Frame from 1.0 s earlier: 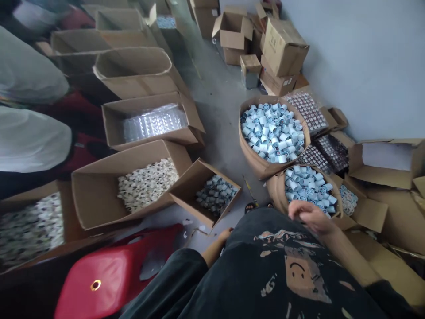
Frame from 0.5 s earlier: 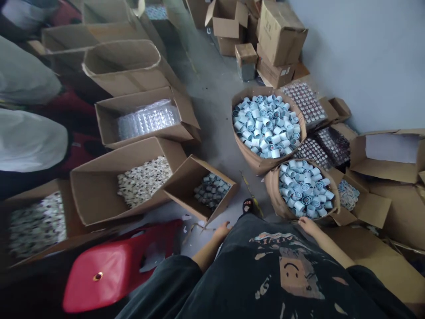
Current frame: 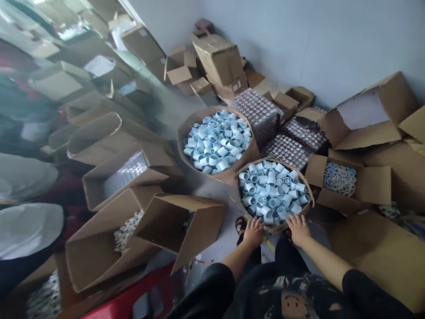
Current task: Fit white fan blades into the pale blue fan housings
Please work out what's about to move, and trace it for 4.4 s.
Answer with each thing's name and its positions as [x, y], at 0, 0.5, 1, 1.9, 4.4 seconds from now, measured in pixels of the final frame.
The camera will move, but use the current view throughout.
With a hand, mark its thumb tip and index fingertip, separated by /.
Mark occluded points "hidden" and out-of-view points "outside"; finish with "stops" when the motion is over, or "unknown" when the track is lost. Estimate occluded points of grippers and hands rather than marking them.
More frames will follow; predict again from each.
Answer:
smaller round cardboard box of pale blue fan housings: [274, 193] [276, 192] [275, 193] [272, 230] [266, 305]
left hand: [262, 238]/[264, 224] [268, 232]/[266, 224] [270, 231]/[268, 225] [262, 259]/[262, 252] outside
right hand: [288, 232]/[287, 222] [285, 225]/[286, 219] [291, 227]/[293, 221] [286, 277]/[289, 267] outside

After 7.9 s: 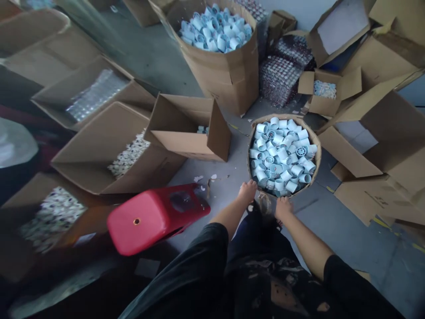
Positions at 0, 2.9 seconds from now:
smaller round cardboard box of pale blue fan housings: [284, 157] [298, 144]
left hand: [258, 194]/[258, 188] [253, 243]/[253, 232]

